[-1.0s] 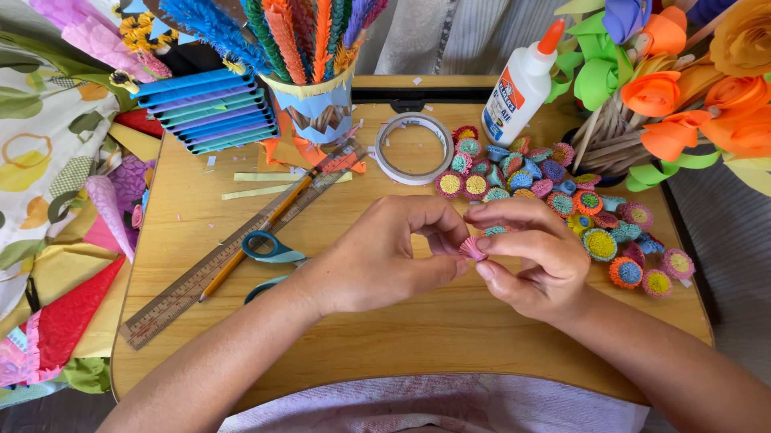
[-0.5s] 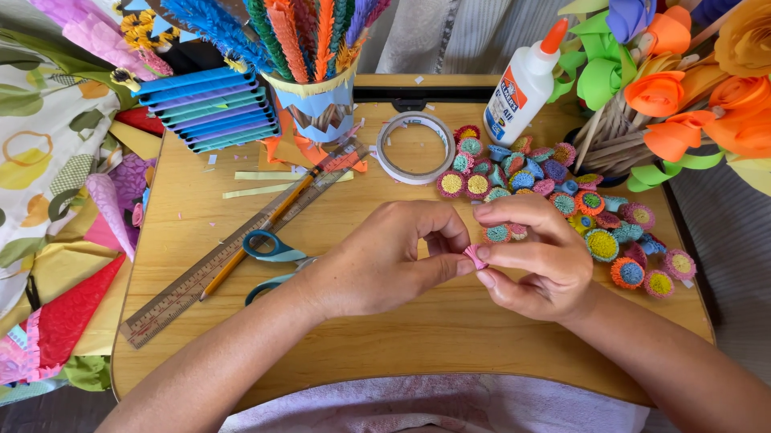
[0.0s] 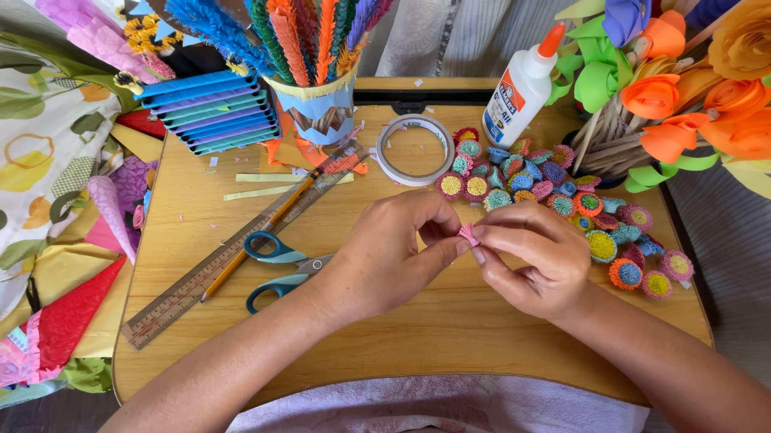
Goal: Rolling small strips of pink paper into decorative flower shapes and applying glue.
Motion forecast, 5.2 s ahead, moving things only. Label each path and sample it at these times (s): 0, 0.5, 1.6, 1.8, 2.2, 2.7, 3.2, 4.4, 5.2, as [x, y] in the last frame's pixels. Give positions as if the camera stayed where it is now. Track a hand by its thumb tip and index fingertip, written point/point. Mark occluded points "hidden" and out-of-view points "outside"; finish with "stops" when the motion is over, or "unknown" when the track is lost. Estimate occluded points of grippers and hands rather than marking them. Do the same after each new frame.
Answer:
small pink rolled paper flower: [467, 235] [464, 232] [473, 227] [474, 227] [472, 228] [467, 223] [464, 218] [464, 231] [446, 244]
left hand: [465, 242]/[453, 243] [465, 236]/[450, 241] [471, 237]/[478, 216] [470, 235]/[481, 218] [470, 239]/[481, 222] [467, 231]/[477, 220] [456, 212]/[465, 208] [415, 219]/[420, 204] [438, 248]/[442, 242]
right hand: [474, 241]/[475, 237] [467, 244]/[469, 236] [479, 244]/[487, 225] [476, 244]/[487, 223] [476, 241]/[483, 223] [478, 250]/[496, 219] [484, 232]/[475, 212] [475, 240]/[479, 228] [464, 260]/[477, 221]

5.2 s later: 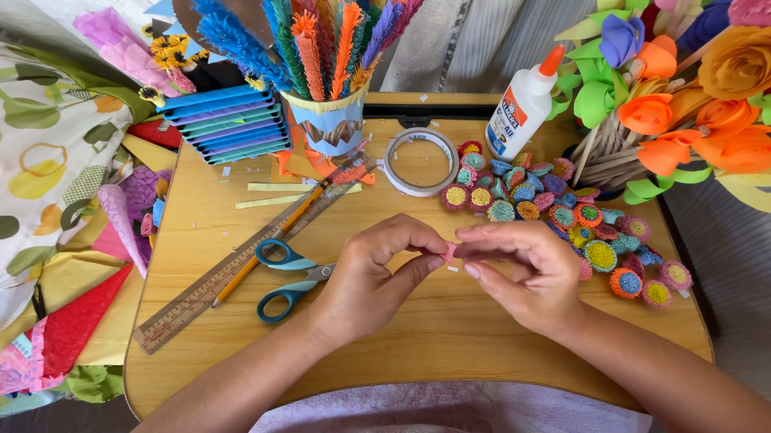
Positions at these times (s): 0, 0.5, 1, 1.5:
right hand: [467, 269]/[479, 231] [456, 271]/[476, 216] [454, 262]/[470, 205] [448, 265]/[463, 196]

